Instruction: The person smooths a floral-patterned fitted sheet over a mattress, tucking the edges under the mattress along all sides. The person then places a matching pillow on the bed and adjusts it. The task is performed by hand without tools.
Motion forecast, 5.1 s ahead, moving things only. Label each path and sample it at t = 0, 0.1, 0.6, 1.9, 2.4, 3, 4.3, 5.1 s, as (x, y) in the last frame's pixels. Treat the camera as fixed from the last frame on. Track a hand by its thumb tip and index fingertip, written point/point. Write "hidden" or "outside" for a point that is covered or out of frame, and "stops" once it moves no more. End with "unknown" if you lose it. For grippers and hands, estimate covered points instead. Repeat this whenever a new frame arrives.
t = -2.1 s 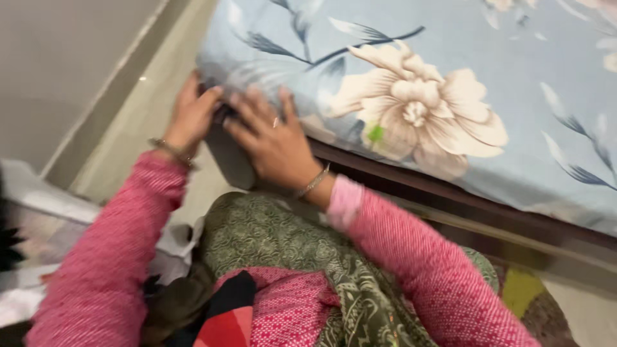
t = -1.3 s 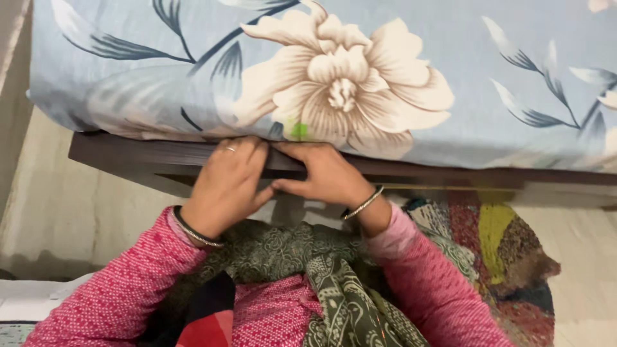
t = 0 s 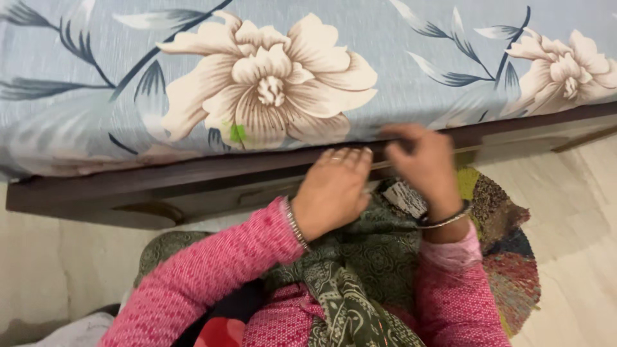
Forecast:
blue floral fitted sheet: (299, 72) (295, 76) (304, 69) (285, 49) (298, 27) (302, 6) (292, 30) (334, 25)
left hand: (365, 197)/(365, 146) (386, 201)/(393, 153) (401, 170)/(403, 140) (276, 176)/(264, 150) (299, 61)/outside (54, 34)/(10, 2) (15, 129)/outside (321, 28)/outside
right hand: (389, 150)/(384, 135) (417, 149)/(414, 134) (410, 150)/(404, 126) (297, 170)/(288, 142) (362, 27)/(386, 1) (79, 54)/(64, 4) (47, 162)/outside (281, 4)/outside

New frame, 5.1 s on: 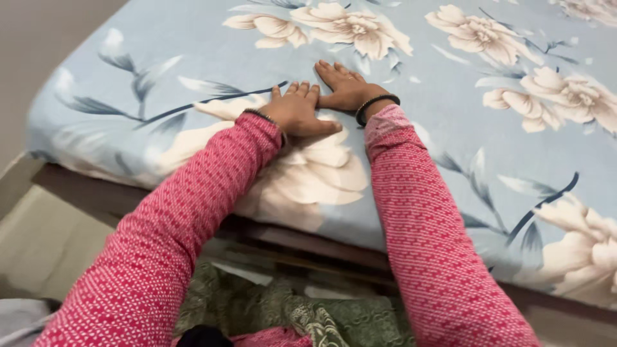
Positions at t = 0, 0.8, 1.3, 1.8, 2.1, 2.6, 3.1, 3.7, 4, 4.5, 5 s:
blue floral fitted sheet: (357, 130) (377, 115) (337, 116) (346, 92) (338, 95) (305, 89) (270, 85) outside outside outside outside
left hand: (339, 129)/(314, 85) (462, 165)/(453, 126) (283, 50)/(273, 31) (138, 48)/(104, 66) (119, 66)/(93, 81) (61, 118)/(45, 119) (53, 138)/(36, 134) (109, 72)/(83, 41) (144, 61)/(104, 42) (132, 65)/(133, 81) (116, 56)/(125, 99)
right hand: (313, 102)/(319, 66) (532, 101)/(554, 89) (340, 69)/(355, 48) (151, 78)/(158, 46) (108, 113)/(120, 61) (106, 164)/(80, 93) (109, 70)/(92, 45) (48, 134)/(52, 98) (81, 151)/(88, 120) (78, 154)/(92, 129) (179, 3)/outside

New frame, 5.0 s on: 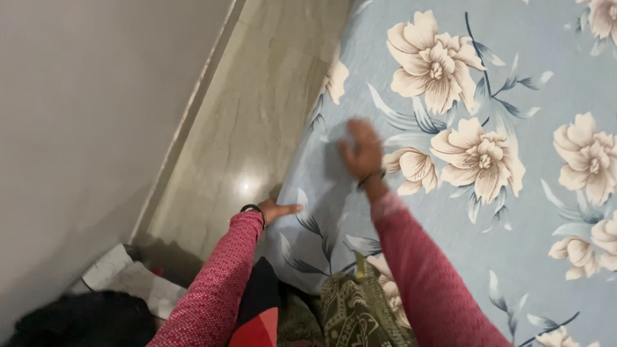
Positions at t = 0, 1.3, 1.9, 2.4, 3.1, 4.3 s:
blue floral fitted sheet: (463, 164) (426, 164) (457, 110) (482, 35) outside outside
left hand: (303, 211)/(285, 200) (372, 108)/(379, 77) (394, 57)/(398, 4) outside outside outside
right hand: (343, 145)/(351, 127) (317, 153)/(329, 145) (328, 81)/(367, 74) outside outside outside

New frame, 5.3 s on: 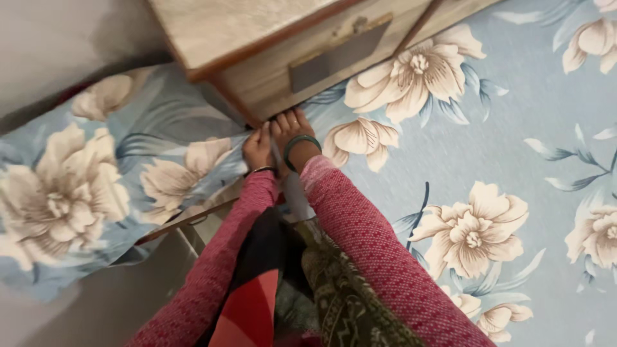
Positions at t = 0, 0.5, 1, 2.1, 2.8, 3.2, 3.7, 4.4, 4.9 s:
blue floral fitted sheet: (482, 178) (596, 288) stops
blue floral pillow: (106, 178) (106, 178) (128, 164) outside (424, 224) (379, 216) (375, 205) (374, 209) (361, 207)
left hand: (266, 127)/(266, 128) (262, 181)/(264, 171) (133, 190)/(162, 185) outside (251, 279)/(271, 271) (260, 276)/(271, 271) (259, 273)/(276, 263) (252, 127)/(246, 133) (296, 141)/(273, 131)
right hand: (280, 160)/(275, 118) (263, 227)/(257, 209) (226, 198)/(212, 150) outside (565, 225)/(558, 207) (374, 228)/(380, 219) (270, 200)/(276, 198) (288, 260)/(290, 245) (469, 195)/(494, 217)

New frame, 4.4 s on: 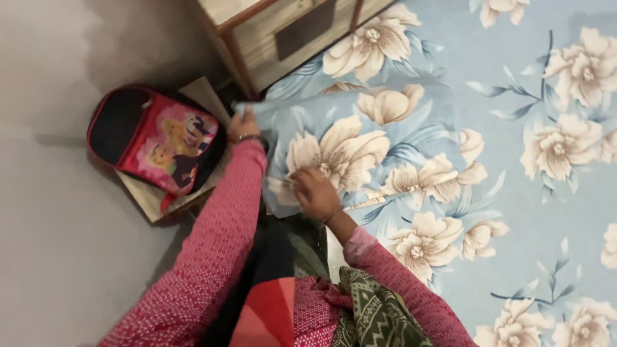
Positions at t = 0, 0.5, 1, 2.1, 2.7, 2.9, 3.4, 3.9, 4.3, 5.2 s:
blue floral pillow: (357, 149) (347, 151) (404, 196) (376, 168) (381, 169) (371, 169) (391, 161) (381, 154) (384, 155) (369, 161)
left hand: (252, 108)/(247, 116) (289, 106)/(269, 107) (375, 216)/(381, 167) (337, 153)/(335, 134) (333, 176)/(330, 174) (330, 194)/(329, 190) (389, 138)/(396, 116) (359, 162)/(363, 135) (346, 154)/(339, 124) (279, 177)/(264, 177)
right hand: (298, 190)/(297, 178) (428, 130)/(455, 149) (496, 118)/(469, 123) (414, 158)/(428, 147) (415, 194)/(411, 189) (409, 200)/(404, 198) (415, 127)/(421, 113) (406, 146)/(420, 128) (424, 146)/(446, 129) (441, 192)/(458, 184)

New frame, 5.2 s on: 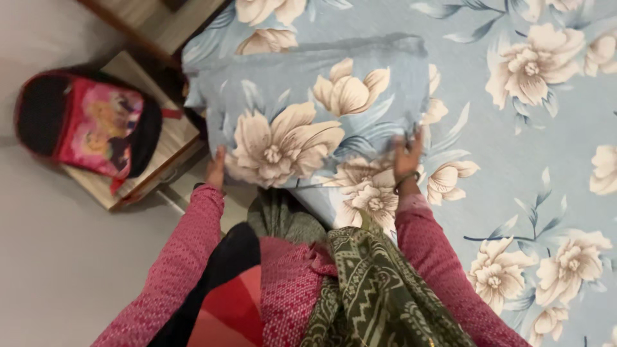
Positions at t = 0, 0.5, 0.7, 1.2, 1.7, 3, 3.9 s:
blue floral pillow: (313, 116) (310, 117) (306, 112) (309, 118) (307, 99) (300, 84) (316, 86)
left hand: (222, 146)/(216, 149) (218, 145)/(217, 147) (202, 144)/(209, 147) (246, 189)/(243, 176) (156, 89)/(161, 64) (172, 90)/(193, 105) (270, 10)/outside
right hand: (397, 139)/(418, 128) (397, 150)/(384, 151) (409, 152)/(405, 152) (346, 152)/(338, 155) (432, 63)/(418, 86) (166, 139)/(161, 122) (374, 117)/(358, 115)

